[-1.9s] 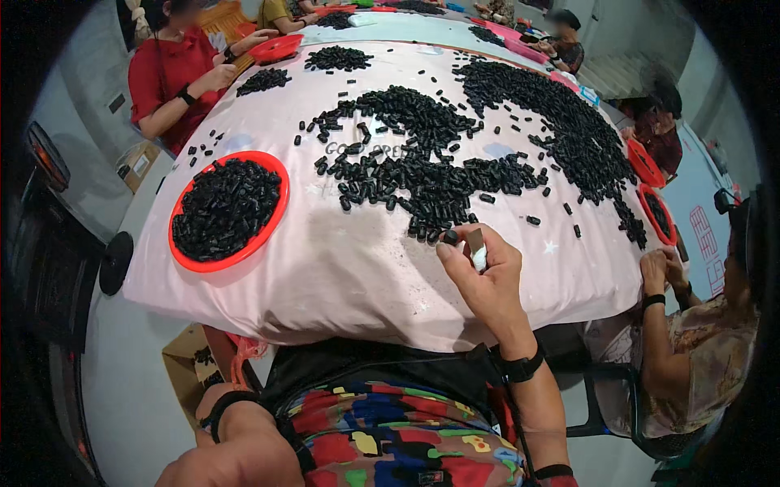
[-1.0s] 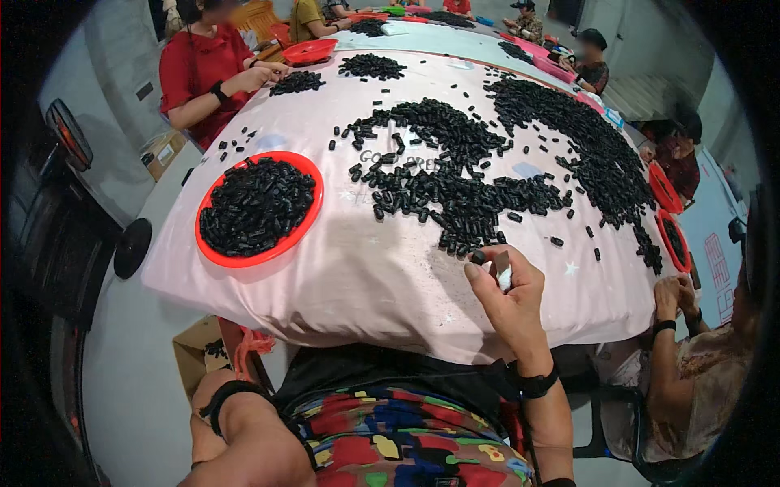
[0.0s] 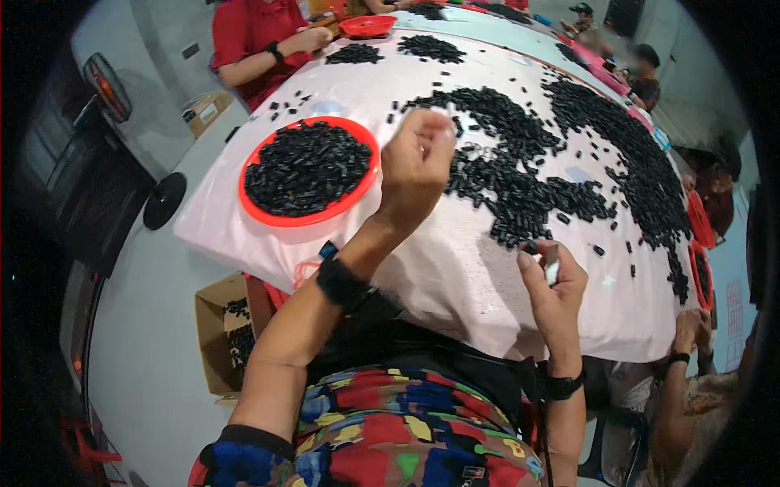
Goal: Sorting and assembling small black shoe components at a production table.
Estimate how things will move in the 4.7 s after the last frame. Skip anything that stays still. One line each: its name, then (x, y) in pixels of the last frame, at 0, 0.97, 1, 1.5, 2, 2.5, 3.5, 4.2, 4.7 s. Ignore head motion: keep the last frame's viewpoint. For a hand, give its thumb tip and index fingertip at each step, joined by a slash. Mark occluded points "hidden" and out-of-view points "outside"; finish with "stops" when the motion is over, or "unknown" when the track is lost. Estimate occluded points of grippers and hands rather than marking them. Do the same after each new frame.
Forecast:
small metal blade with white handle: (551, 264) (552, 270) (549, 269) (565, 263) (559, 263) (574, 265) (553, 262) (550, 268) (554, 268)
left hand: (452, 136)/(455, 131) (515, 248)/(525, 259) (515, 249)/(525, 260) (230, 382)/(447, 309) (409, 438)/(537, 397) (504, 314)/(540, 304) (339, 224)/(368, 227) (520, 247)/(527, 263) (509, 232)/(527, 244)
right hand: (525, 258)/(529, 251) (514, 270)/(528, 247) (512, 272)/(525, 246) (527, 258)/(537, 244) (523, 258)/(533, 243) (530, 254)/(540, 240) (518, 260)/(528, 245) (509, 268)/(525, 243) (527, 264)/(531, 260)

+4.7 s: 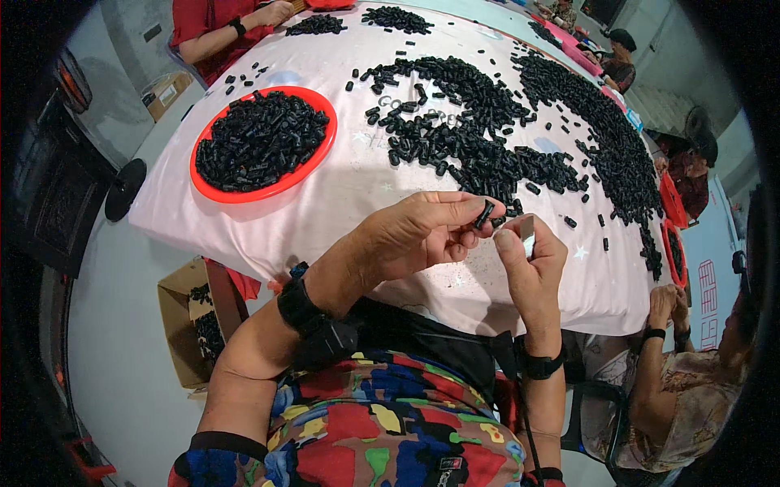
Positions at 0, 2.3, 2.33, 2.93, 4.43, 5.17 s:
small metal blade with white handle: (526, 239) (517, 242) (523, 240) (543, 232) (509, 237) (537, 240)
small black plastic shoe component: (484, 215) (488, 226) (488, 225) (499, 222) (490, 227) (491, 235)
left hand: (478, 199)/(497, 213) (483, 210)/(497, 221) (483, 209)/(497, 220) (486, 207)/(499, 209) (484, 216)/(492, 227) (490, 220)/(492, 240)
right hand: (497, 233)/(501, 230) (483, 242)/(497, 239) (487, 239)/(499, 236) (511, 219)/(508, 220) (479, 242)/(491, 245) (504, 230)/(504, 222)

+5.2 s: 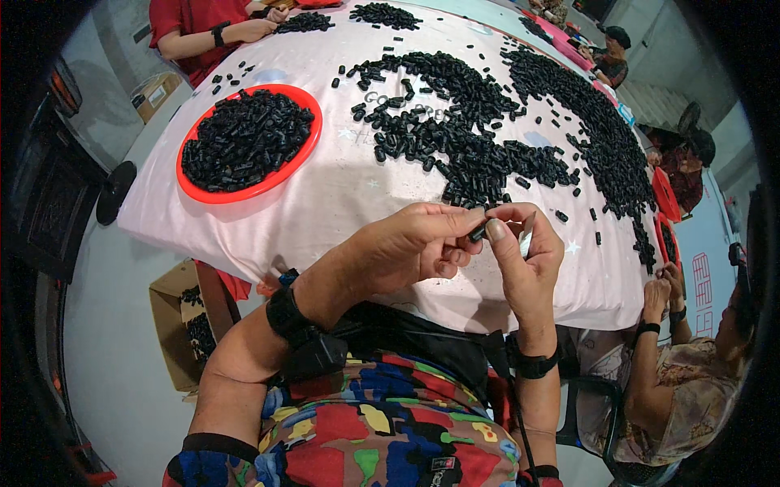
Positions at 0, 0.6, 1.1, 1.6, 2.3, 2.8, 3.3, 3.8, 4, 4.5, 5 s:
small metal blade with white handle: (526, 235) (525, 230) (534, 229) (537, 232) (542, 231) (540, 230) (538, 228) (528, 223) (525, 224) (509, 222) (499, 223)
small black plastic shoe component: (479, 230) (485, 231) (485, 225) (485, 230) (491, 229) (484, 223) (474, 205) hidden hidden hidden hidden
small black plastic shoe component: (379, 153) (379, 153) (379, 153) (379, 153) (379, 153) (379, 153) (379, 153) (379, 153) (379, 153) (382, 158) (424, 181)
left hand: (477, 215)/(481, 235) (478, 226)/(485, 237) (474, 221)/(489, 229) (475, 220)/(487, 234) (478, 224)/(489, 229) (477, 212)/(487, 232) (464, 197)/(473, 216) (249, 118)/(245, 119) (337, 118)/(336, 109) (384, 166)/(386, 155) (417, 182)/(424, 175)
right hand: (493, 224)/(492, 216) (495, 221)/(492, 222) (500, 221)/(494, 211) (501, 221)/(495, 211) (504, 227)/(495, 212) (503, 224)/(494, 207) (505, 215)/(498, 205) (499, 214)/(492, 217) (497, 213)/(490, 214) (483, 216)/(480, 220) (470, 222)/(471, 221)

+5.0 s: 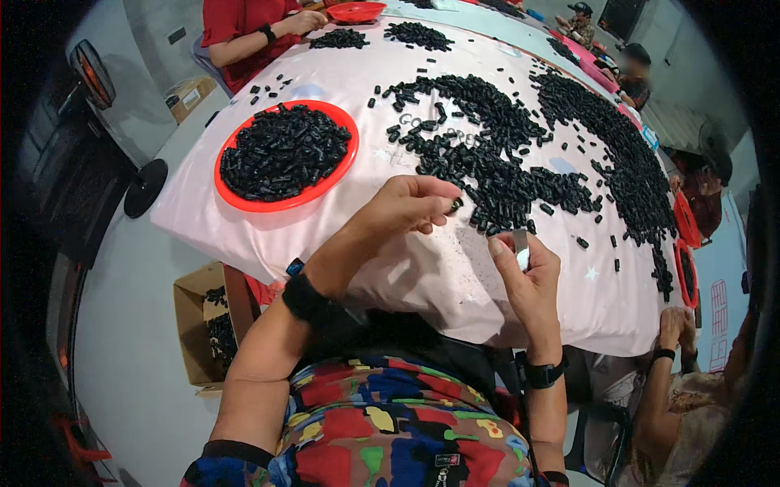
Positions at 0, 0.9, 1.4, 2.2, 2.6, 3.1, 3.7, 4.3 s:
small metal blade with white handle: (522, 248) (547, 251) (541, 254) (541, 261) (545, 258) stops
small black plastic shoe component: (455, 206) (500, 252) (497, 250) (503, 250) (499, 252) (501, 251) stops
left hand: (448, 206)/(455, 199) (489, 238)/(500, 247) stops
right hand: (495, 246)/(496, 245) (513, 245)/(507, 236) (510, 248)/(504, 232) (507, 254)/(504, 236) (511, 248)/(506, 234) stops

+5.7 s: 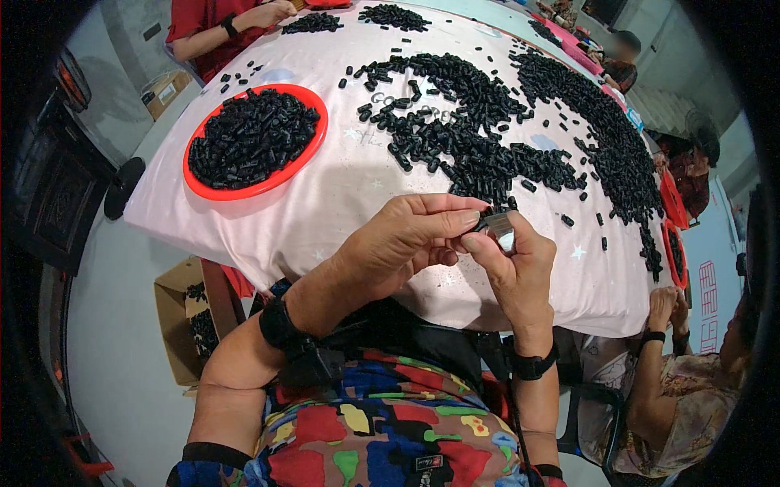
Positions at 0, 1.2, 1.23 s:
small metal blade with white handle: (502, 231) (518, 235) (520, 234)
right hand: (464, 238)/(484, 235) (476, 229)/(486, 223) (482, 226)/(490, 214)

